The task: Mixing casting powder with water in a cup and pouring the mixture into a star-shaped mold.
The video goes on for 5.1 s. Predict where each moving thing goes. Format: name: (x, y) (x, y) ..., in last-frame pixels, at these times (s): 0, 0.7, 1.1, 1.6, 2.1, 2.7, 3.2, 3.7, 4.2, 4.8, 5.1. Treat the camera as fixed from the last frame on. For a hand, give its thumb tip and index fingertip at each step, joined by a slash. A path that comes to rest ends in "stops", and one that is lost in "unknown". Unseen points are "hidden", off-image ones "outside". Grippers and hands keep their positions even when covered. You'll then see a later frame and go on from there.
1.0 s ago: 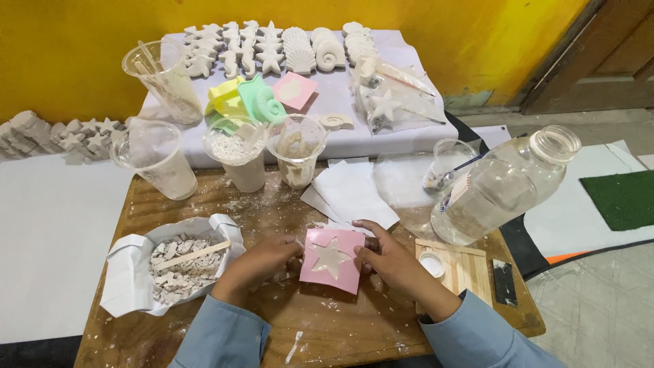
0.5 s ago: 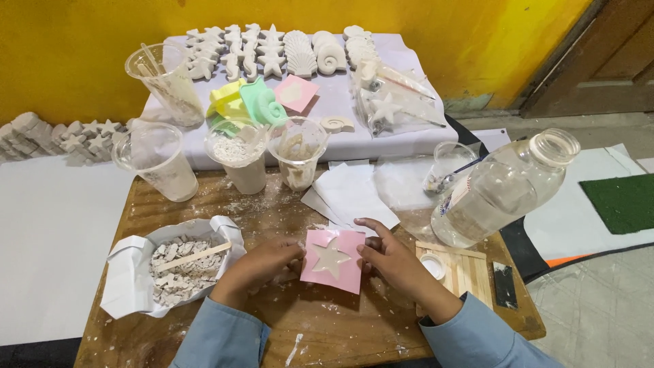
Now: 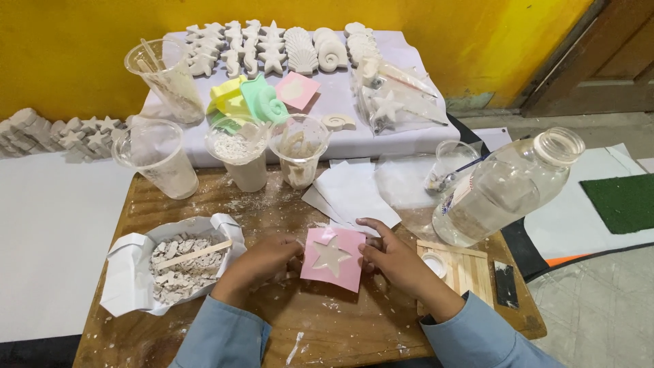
right hand: (363, 251)/(359, 223) (363, 251)/(358, 224) (359, 252)/(354, 224) (358, 258)/(354, 224) (360, 262)/(356, 227) (364, 250)/(362, 222) (359, 258)/(354, 225) (364, 250)/(360, 220) (362, 247)/(357, 219) (363, 247)/(361, 220) (442, 261)/(441, 244)

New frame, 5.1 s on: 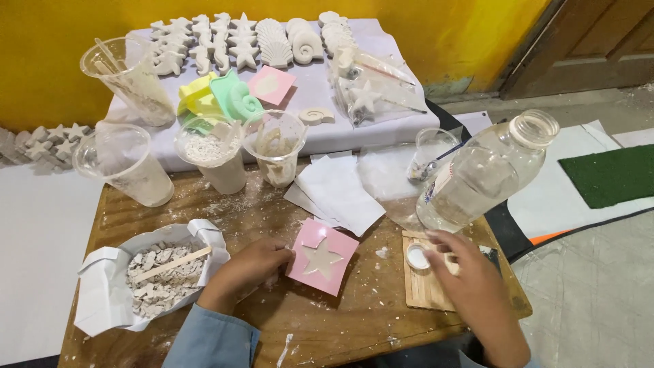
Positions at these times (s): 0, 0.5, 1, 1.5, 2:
wooden popsicle-stick board: (434, 272) (444, 273) (474, 284) (538, 289) (362, 299)
white bottle cap: (418, 257) (418, 257) (437, 265) (453, 271) (453, 271)
right hand: (428, 253)/(426, 235) (434, 303)/(468, 262) (484, 293)/(528, 255) (571, 310)/(589, 275) (404, 311)/(400, 291)

